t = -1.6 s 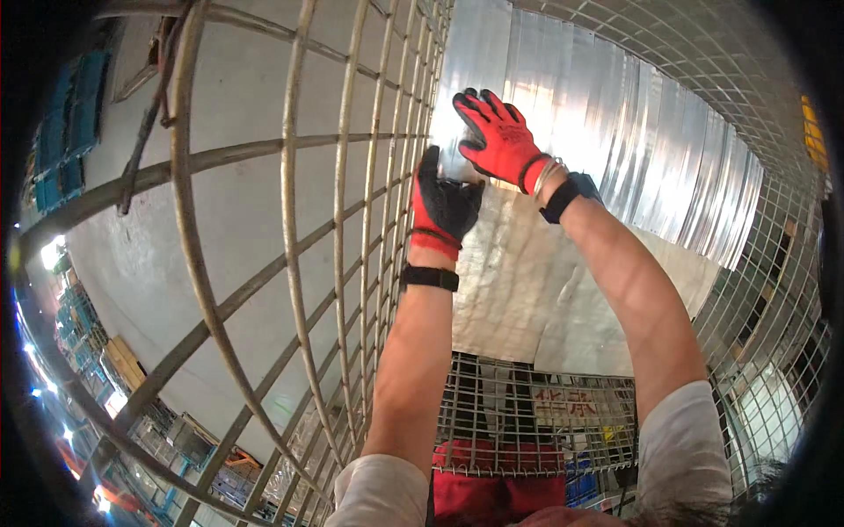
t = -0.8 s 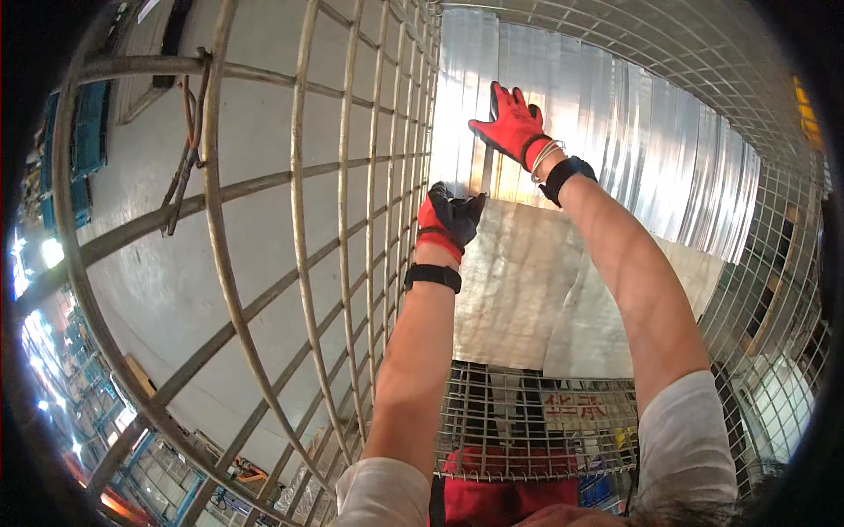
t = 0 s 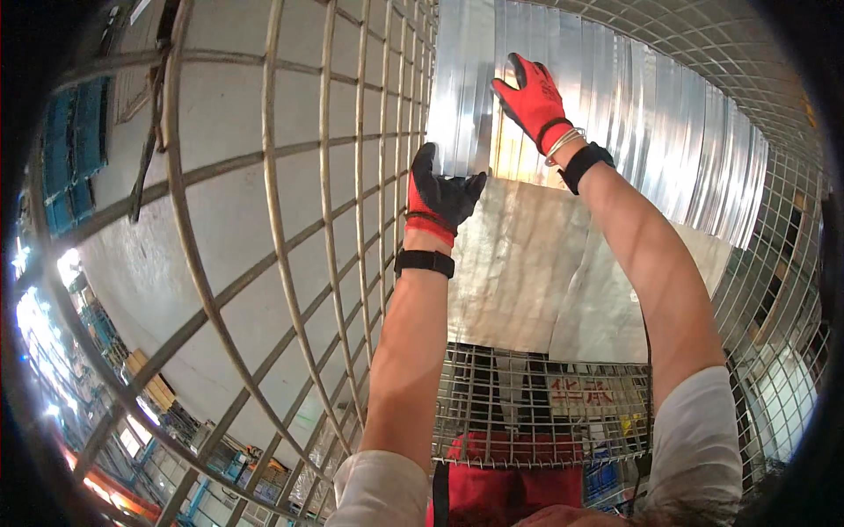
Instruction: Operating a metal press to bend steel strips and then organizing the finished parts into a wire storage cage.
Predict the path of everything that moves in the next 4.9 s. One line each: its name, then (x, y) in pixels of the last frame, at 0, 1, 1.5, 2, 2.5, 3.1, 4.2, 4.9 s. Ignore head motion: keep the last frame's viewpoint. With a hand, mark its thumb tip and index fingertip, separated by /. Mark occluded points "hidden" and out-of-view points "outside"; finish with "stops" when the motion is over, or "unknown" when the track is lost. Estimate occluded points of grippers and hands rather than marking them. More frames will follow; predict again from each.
stack of shiny steel strips: (463, 87) (458, 94) (458, 94) (458, 94) (458, 94) (458, 94) (458, 94) (445, 87)
left hand: (429, 145)/(459, 142) (536, 369)/(547, 350) outside/(527, 518) (311, 470)/(310, 446) (244, 432)/(251, 417) (71, 247)/(91, 224) unknown
right hand: (493, 83)/(513, 57) (501, 381)/(505, 345) outside outside outside unknown

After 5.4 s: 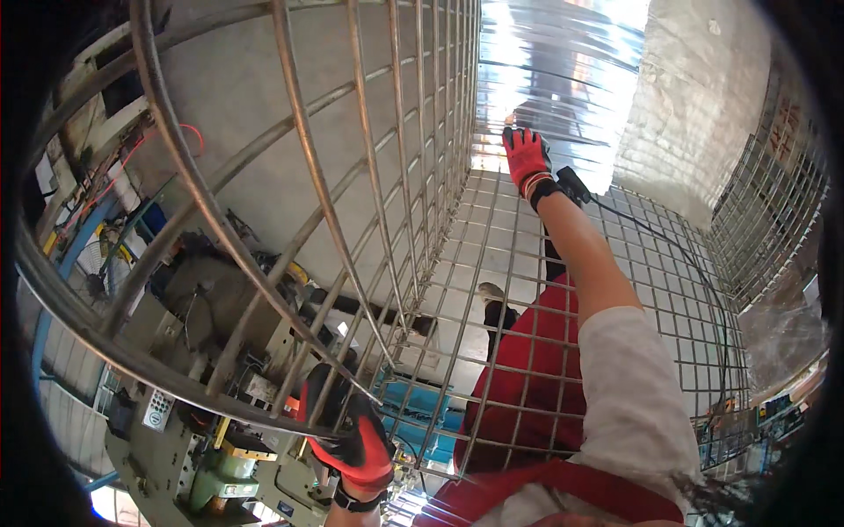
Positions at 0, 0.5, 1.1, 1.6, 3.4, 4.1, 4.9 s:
stack of shiny steel strips: (543, 158) (542, 161) (545, 165) (541, 159) (548, 159) (543, 153) (554, 191)
left hand: (356, 409)/(297, 394) (365, 398)/(314, 367) (373, 381)/(327, 348) (339, 416)/(301, 402) (336, 424)/(280, 413) (328, 430)/(280, 419) (344, 403)/(302, 385)
right hand: (511, 150)/(507, 132) (511, 160)/(511, 142) (632, 159)/(628, 141) (581, 153)/(577, 138) (549, 162)/(552, 129) (541, 178)/(534, 140) (573, 155)/(565, 116)

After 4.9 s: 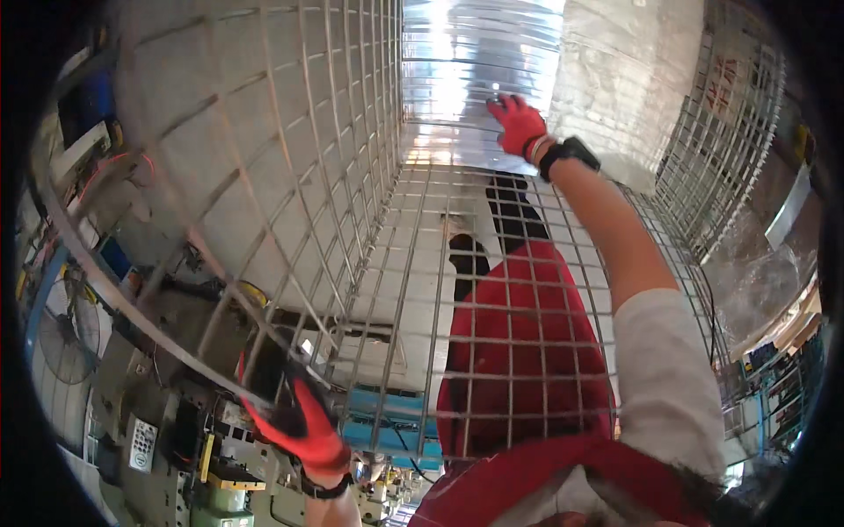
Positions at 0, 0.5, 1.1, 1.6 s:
left hand: (293, 387)/(252, 373) (309, 332)/(265, 299) (185, 357)/(144, 316) outside/(626, 526)
right hand: (502, 138)/(490, 102) (701, 205)/(714, 123) (624, 437)/(635, 426) (609, 433)/(613, 422)

